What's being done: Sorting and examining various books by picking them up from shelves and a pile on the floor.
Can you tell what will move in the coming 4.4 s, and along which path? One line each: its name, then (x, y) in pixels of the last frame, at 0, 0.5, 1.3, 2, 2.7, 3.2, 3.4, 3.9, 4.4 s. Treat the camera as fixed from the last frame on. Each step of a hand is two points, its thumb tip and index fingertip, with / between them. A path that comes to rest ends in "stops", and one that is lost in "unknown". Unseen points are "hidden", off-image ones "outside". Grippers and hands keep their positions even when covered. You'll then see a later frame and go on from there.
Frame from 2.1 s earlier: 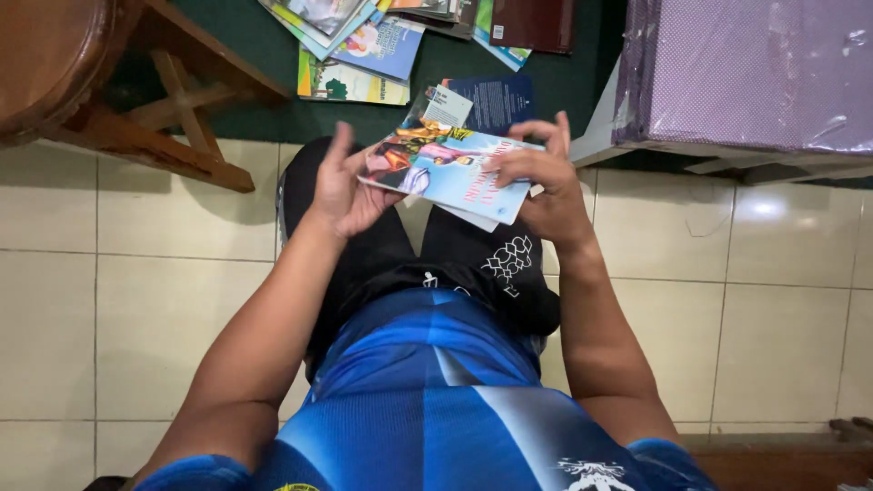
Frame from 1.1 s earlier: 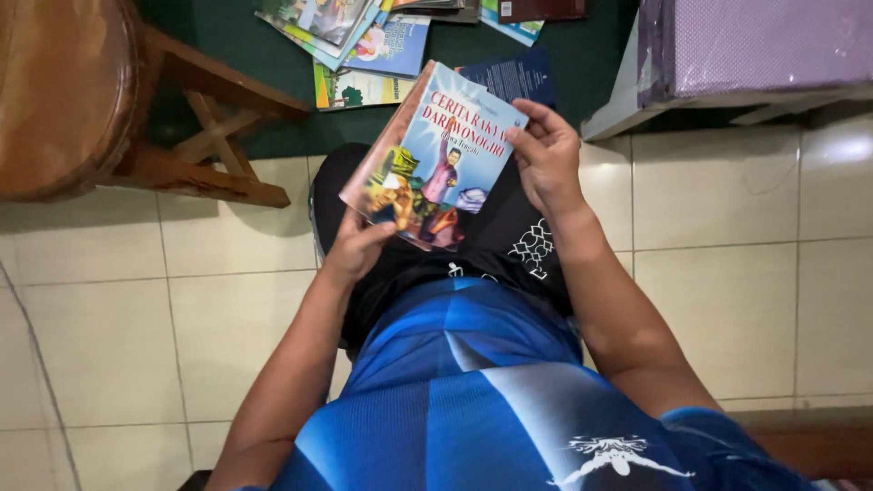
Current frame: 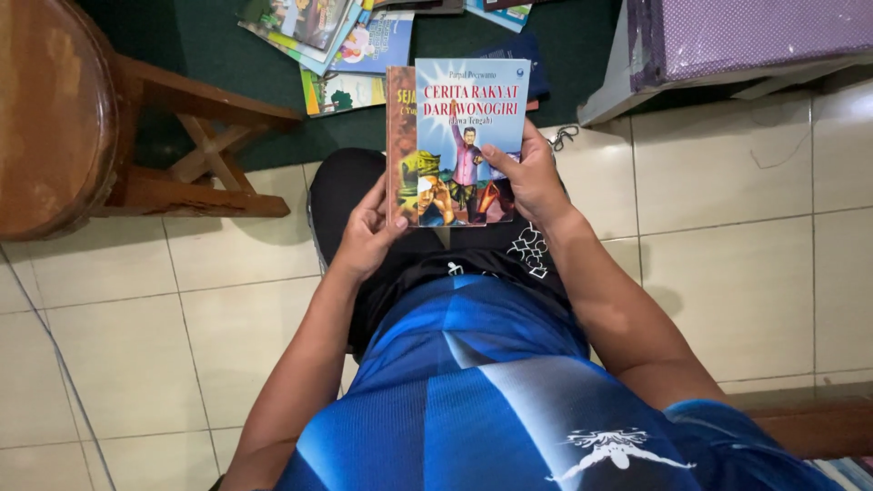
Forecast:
light blue Cerita Rakyat book: (469, 142) (471, 144) (467, 132) outside (790, 0) (790, 0) (790, 0) (792, 2) (767, 35)
orange-brown Sejarah Jawa Barat book: (402, 145) (406, 148) (401, 141) (393, 131) (432, 134) (557, 9) outside outside outside
left hand: (406, 221)/(389, 172) (413, 217)/(396, 171) (404, 209)/(386, 166) (373, 208)/(360, 162) (403, 208)/(386, 161) (399, 204)/(394, 162) (398, 204)/(397, 167) (413, 191)/(413, 156) (425, 180)/(428, 150)
right hand: (473, 152)/(490, 126) (483, 155)/(496, 126) (482, 140)/(493, 106) (812, 36)/(831, 8) (488, 156)/(480, 136) (610, 35)/(623, 7) outside (725, 21)/outside (731, 87)/(739, 42)

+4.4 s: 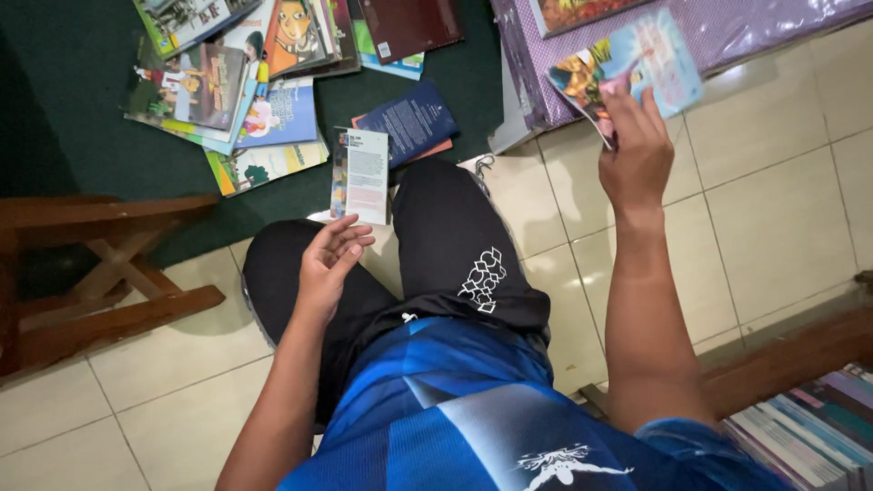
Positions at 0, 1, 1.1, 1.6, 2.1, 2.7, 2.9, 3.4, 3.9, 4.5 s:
light blue Cerita Rakyat book: (628, 79) outside outside outside outside stops
Islam dan Keamanan Sosial book: (360, 175) (360, 175) (360, 175) (360, 175) (360, 175) (360, 175) (360, 175) (351, 150) (330, 145) (339, 214)
left hand: (359, 250)/(356, 218) (531, 9)/outside outside outside outside (452, 3)/outside (370, 109)/(344, 77) (400, 173)/(369, 159) (314, 164)/(314, 150) (305, 217)/(294, 191)
right hand: (612, 121)/(607, 86) (540, 11)/outside (530, 23)/outside (537, 27)/outside (540, 26)/outside (535, 31)/outside (532, 22)/outside (397, 163)/(389, 148) (376, 171)/(381, 146) (398, 228)/(388, 190)

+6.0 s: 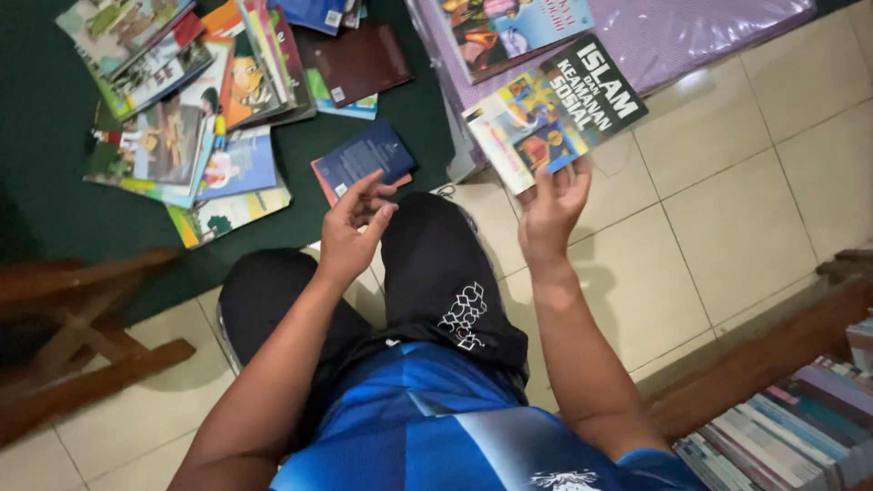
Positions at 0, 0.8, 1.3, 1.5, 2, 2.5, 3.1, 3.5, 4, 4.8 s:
Islam dan Keamanan Sosial book: (555, 113) (545, 91) stops
dark blue Rob Roy book: (366, 161) (366, 161) (365, 162) (366, 166) (339, 183) (343, 253) (349, 272) (358, 274) (402, 218) (670, 31)
left hand: (387, 209)/(377, 174) (343, 211)/(330, 191) (357, 206)/(345, 194) (355, 209)/(343, 189) (312, 225)/(284, 198) (292, 288)/(282, 271) (319, 350)/(299, 321) (330, 352)/(309, 324) (358, 317)/(334, 278) (369, 253)/(354, 212)
right hand: (542, 163)/(571, 151) (419, 183)/(420, 157) (398, 181)/(413, 148) (409, 185)/(418, 161) (382, 187)/(388, 167) (360, 196)/(357, 178) (383, 236)/(376, 201) (393, 247)/(387, 206) (425, 264)/(438, 212) (685, 48)/(671, 59)

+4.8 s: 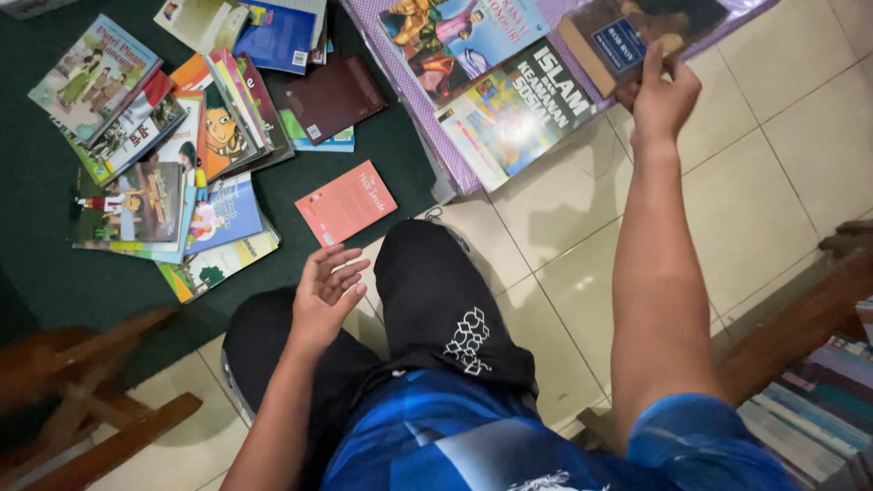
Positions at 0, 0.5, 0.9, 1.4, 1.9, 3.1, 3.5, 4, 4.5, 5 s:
dark blue Rob Roy book: (641, 30) (602, 54) stops
pink and blue The Haze Inside book: (346, 203) (346, 203) (349, 204) (329, 200) (320, 252) (285, 327) (274, 331) (280, 332) (297, 315) (315, 306)
left hand: (361, 290)/(341, 250) (340, 248)/(316, 233) (351, 237)/(325, 235) (318, 241)/(288, 208) (305, 303)/(296, 305) (278, 388)/(280, 359) (269, 396)/(270, 363) (266, 410)/(267, 374) (283, 395)/(287, 365) (303, 371)/(310, 355)
right hand: (658, 47)/(646, 58) (389, 193)/(386, 187) (379, 196)/(390, 185) (372, 189)/(379, 179) (355, 219)/(370, 182) (334, 352)/(321, 316) (324, 361)/(311, 320) (335, 360)/(324, 316) (353, 347)/(339, 306) (360, 333)/(352, 298)

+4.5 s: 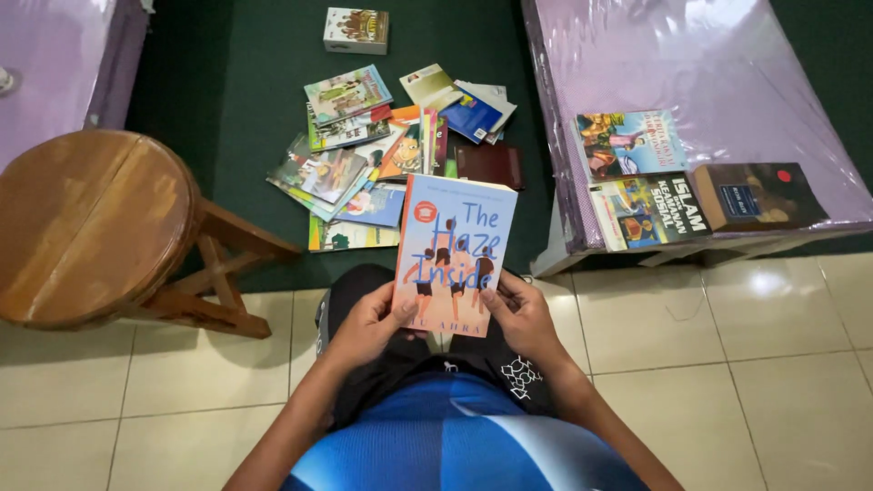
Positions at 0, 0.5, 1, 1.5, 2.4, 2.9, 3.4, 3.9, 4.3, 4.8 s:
pink and blue The Haze Inside book: (453, 255) (450, 268) (466, 269) (475, 263) (745, 212) (767, 201) (770, 198) (748, 200) stops
blue and white Sejarah Peninggalan Islam book: (372, 203) (372, 203) (372, 203) (372, 203) (372, 203) (372, 203) (372, 203) (372, 203) (372, 203) (379, 220)
left hand: (411, 307)/(417, 293) (415, 312)/(420, 308) (427, 312)/(433, 303) (430, 320)/(440, 294) (618, 223)/(642, 189) (583, 246)/(605, 220) (499, 266)/(511, 239) (447, 256)/(455, 233) (374, 232)/(371, 226) (328, 250)/(324, 247)
right hand: (481, 296)/(482, 265) (476, 301)/(479, 275) (490, 302)/(491, 278) (498, 292)/(498, 270) (751, 240)/(742, 235) (757, 216)/(745, 219) (764, 223)/(762, 228) (761, 207)/(766, 232) (432, 197)/(430, 181) (395, 229)/(412, 231)

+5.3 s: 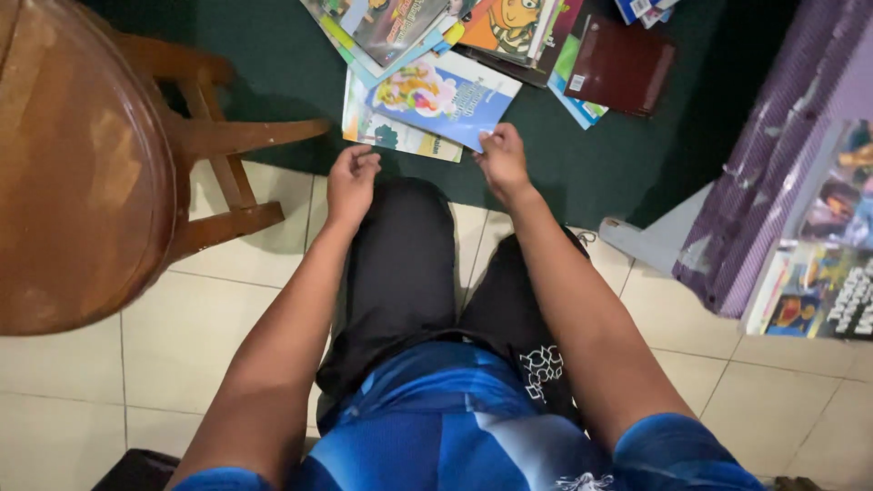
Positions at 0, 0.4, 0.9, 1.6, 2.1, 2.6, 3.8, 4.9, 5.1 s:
blue and white Sejarah Peninggalan Islam book: (445, 98) (542, 182) (570, 305) (555, 268) (557, 271) (559, 269) (567, 255) outside hidden
left hand: (373, 166)/(370, 152) (421, 219)/(401, 174) (479, 325)/(480, 288) (470, 303)/(471, 271) (472, 305)/(472, 271) (475, 305)/(476, 271) (483, 298)/(483, 263) (531, 301)/(543, 278) (528, 288)/(539, 275)
right hand: (484, 133)/(487, 130) (619, 213)/(619, 200) (664, 320)/(678, 273) (570, 326)/(593, 294) (567, 323)/(586, 294) (569, 321)/(585, 291) (568, 324)/(601, 280) outside unknown

